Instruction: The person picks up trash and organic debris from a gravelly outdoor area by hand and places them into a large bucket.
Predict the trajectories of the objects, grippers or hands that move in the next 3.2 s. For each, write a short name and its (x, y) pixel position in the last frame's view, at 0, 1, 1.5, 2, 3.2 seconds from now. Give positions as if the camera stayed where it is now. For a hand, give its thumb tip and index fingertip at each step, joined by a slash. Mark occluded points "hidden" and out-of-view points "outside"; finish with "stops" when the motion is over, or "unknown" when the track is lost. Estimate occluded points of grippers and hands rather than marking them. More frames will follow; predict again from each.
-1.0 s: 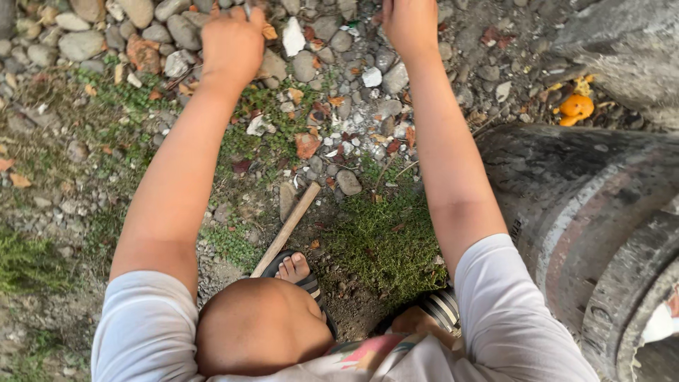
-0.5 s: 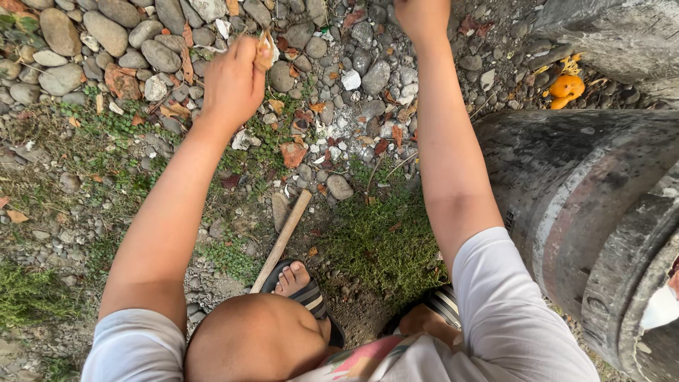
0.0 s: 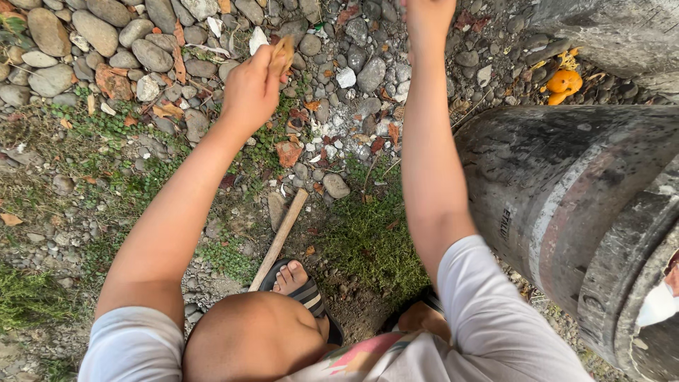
tan dry leaf: (281, 55) hidden hidden (670, 176) (670, 176)
left hand: (283, 62)/(280, 62) outside outside unknown

